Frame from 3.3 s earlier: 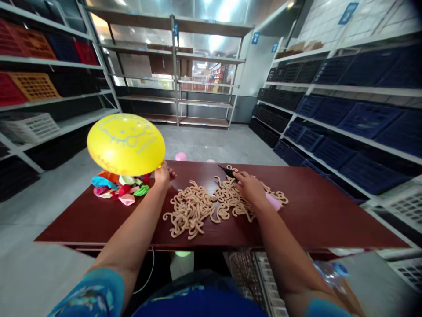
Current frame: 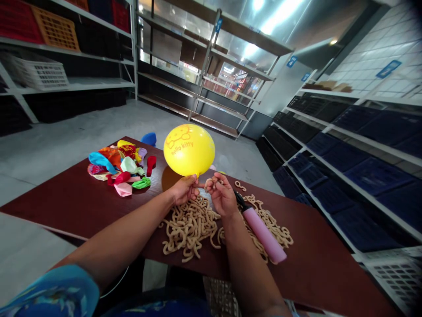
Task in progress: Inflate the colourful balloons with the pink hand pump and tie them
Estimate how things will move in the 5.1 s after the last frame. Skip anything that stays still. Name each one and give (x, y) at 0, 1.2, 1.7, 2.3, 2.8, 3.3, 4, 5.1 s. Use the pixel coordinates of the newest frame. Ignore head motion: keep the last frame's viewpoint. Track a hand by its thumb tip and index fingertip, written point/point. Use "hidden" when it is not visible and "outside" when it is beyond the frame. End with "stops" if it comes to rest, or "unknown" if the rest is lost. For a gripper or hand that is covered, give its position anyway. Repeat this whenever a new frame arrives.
yellow Hello Kitty balloon: (189, 150) (231, 167) (199, 150) (187, 139) (199, 144) (213, 156) (206, 156) (199, 152)
beige S-shaped hook: (208, 185) (183, 156) (180, 172) (187, 174) (193, 176) (192, 176) (195, 179) (200, 181)
left hand: (198, 175)/(197, 182) (194, 174)/(192, 180) (189, 173)/(184, 175) (198, 182)/(191, 185) (196, 175)/(192, 179) (193, 171)/(192, 181) (197, 179)/(197, 185) (201, 180)/(201, 187)
right hand: (217, 184)/(218, 175) (188, 163)/(183, 145) (207, 177)/(204, 177) (199, 179)/(191, 181) (201, 181)/(196, 179) (197, 184)/(195, 185) (199, 182)/(198, 182) (203, 182)/(204, 183)

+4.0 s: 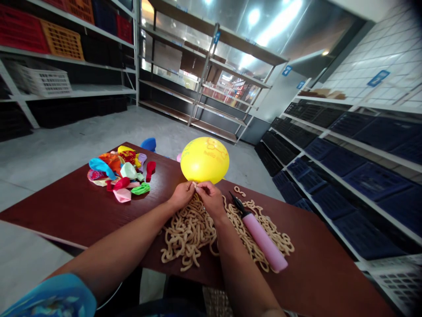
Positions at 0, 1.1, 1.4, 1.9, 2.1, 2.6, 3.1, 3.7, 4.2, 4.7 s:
yellow Hello Kitty balloon: (205, 161) (199, 157) (200, 154) (198, 157) (207, 162) (193, 162) (194, 162) (203, 157) (217, 157) (234, 182)
red balloon: (150, 169) (150, 169) (150, 169) (150, 169) (150, 169) (150, 169) (150, 169) (150, 169) (150, 169) (169, 177)
beige S-shaped hook: (194, 185) (199, 186) (198, 185) (197, 186) (196, 185) hidden hidden hidden (199, 168) hidden
left hand: (196, 184)/(196, 191) (200, 185)/(200, 192) (197, 183)/(197, 190) (198, 185)/(200, 191) (198, 184)/(200, 190) (204, 191)/(198, 197) (202, 193)/(194, 198) (198, 178)/(196, 181) (188, 168)/(179, 164) (163, 174)/(162, 173)
right hand: (199, 188)/(198, 187) (202, 187)/(203, 189) (200, 188)/(199, 188) (198, 188)/(198, 185) (200, 188)/(199, 187) (210, 184)/(209, 186) (208, 185)/(207, 186) (206, 185)/(206, 182) stops

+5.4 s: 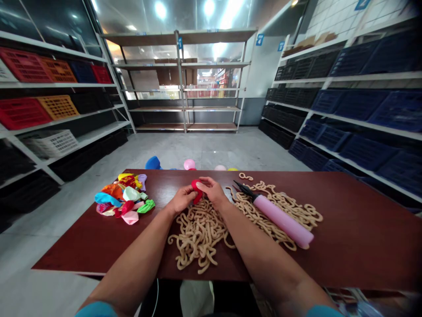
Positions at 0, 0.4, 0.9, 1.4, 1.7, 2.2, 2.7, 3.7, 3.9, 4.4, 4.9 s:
pink hand pump: (277, 216) (277, 216) (268, 210) (269, 208) (243, 199) (219, 205) (212, 201) (193, 192) (194, 189) (197, 185) (202, 181)
red balloon: (196, 188) (199, 185) (168, 183) (176, 181) (175, 183) (170, 184) (169, 185) (149, 187) (149, 179) (150, 164) (92, 107)
left hand: (199, 194)/(201, 194) (200, 196)/(204, 197) (179, 177)/(180, 175) (185, 179)/(184, 175) (181, 178)/(181, 175) (175, 177)/(177, 174) (178, 176)/(179, 173) (155, 171)/(158, 184) (156, 164)/(161, 176) (157, 150)/(163, 165) (124, 107)/(129, 125)
right hand: (198, 184)/(199, 179) (198, 183)/(200, 177) (254, 200)/(263, 190) (267, 221)/(269, 206) (242, 209)/(241, 189) (225, 217)/(222, 199) (220, 213)/(216, 195) (204, 201)/(208, 188) (204, 200)/(208, 188) (204, 196)/(209, 188) (207, 193)/(211, 185)

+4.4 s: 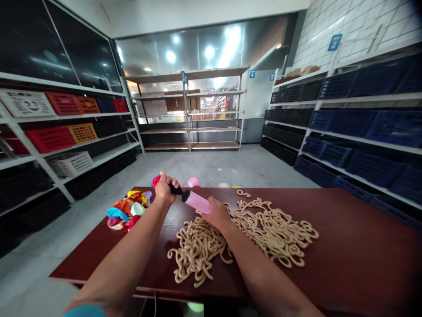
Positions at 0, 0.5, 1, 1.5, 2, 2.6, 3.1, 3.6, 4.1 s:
pink hand pump: (195, 201) (200, 196) (199, 198) (201, 196) (201, 200) (203, 199) stops
red balloon: (156, 182) (118, 139) (156, 163) (121, 131) (155, 160) (123, 137) (149, 153) (128, 140) (137, 144)
left hand: (163, 170)/(167, 183) (141, 140)/(143, 153) (173, 163)/(175, 175) (152, 137)/(151, 151) (176, 162)/(177, 177) (153, 144)/(153, 156) (174, 159)/(173, 172) (162, 147)/(162, 160) (169, 153)/(168, 166)

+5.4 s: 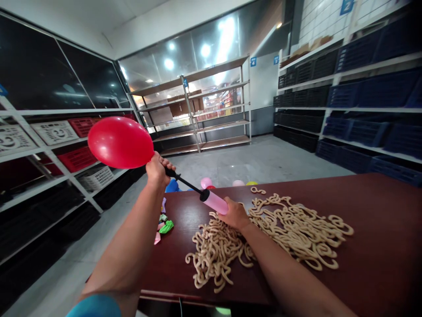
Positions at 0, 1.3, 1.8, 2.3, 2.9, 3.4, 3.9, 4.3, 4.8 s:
red balloon: (121, 143) (150, 165) (122, 157) (137, 159) (150, 162) (108, 150) (150, 170) (105, 155) (145, 173)
left hand: (159, 150)/(159, 162) (182, 170)/(183, 181) (162, 159)/(163, 171) (173, 165)/(174, 176) (182, 169)/(183, 179) (154, 157)/(155, 168) (183, 175)/(185, 184) (154, 159)/(154, 170) (180, 177)/(181, 186)

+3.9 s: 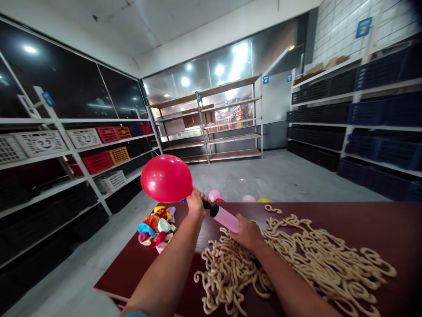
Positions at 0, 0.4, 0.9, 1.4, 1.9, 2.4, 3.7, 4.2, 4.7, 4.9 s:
pink hand pump: (224, 217) (224, 215) (223, 219) (224, 218) (222, 217) (225, 219) (295, 241) stops
red balloon: (166, 179) (130, 162) (161, 181) (129, 164) (157, 181) (140, 174) hidden (230, 189) stops
left hand: (196, 186)/(198, 196) (171, 168)/(170, 179) (193, 187)/(194, 197) (171, 171)/(171, 181) (193, 185)/(193, 195) (179, 179)/(180, 188) unknown
right hand: (232, 230)/(235, 222) (232, 227)/(235, 220) (230, 230)/(234, 223) (231, 229)/(235, 221) (229, 229)/(235, 221) (231, 229)/(236, 221) (221, 228)/(223, 217) (214, 221)/(212, 220) (218, 216)/(214, 219) (214, 217)/(212, 217)

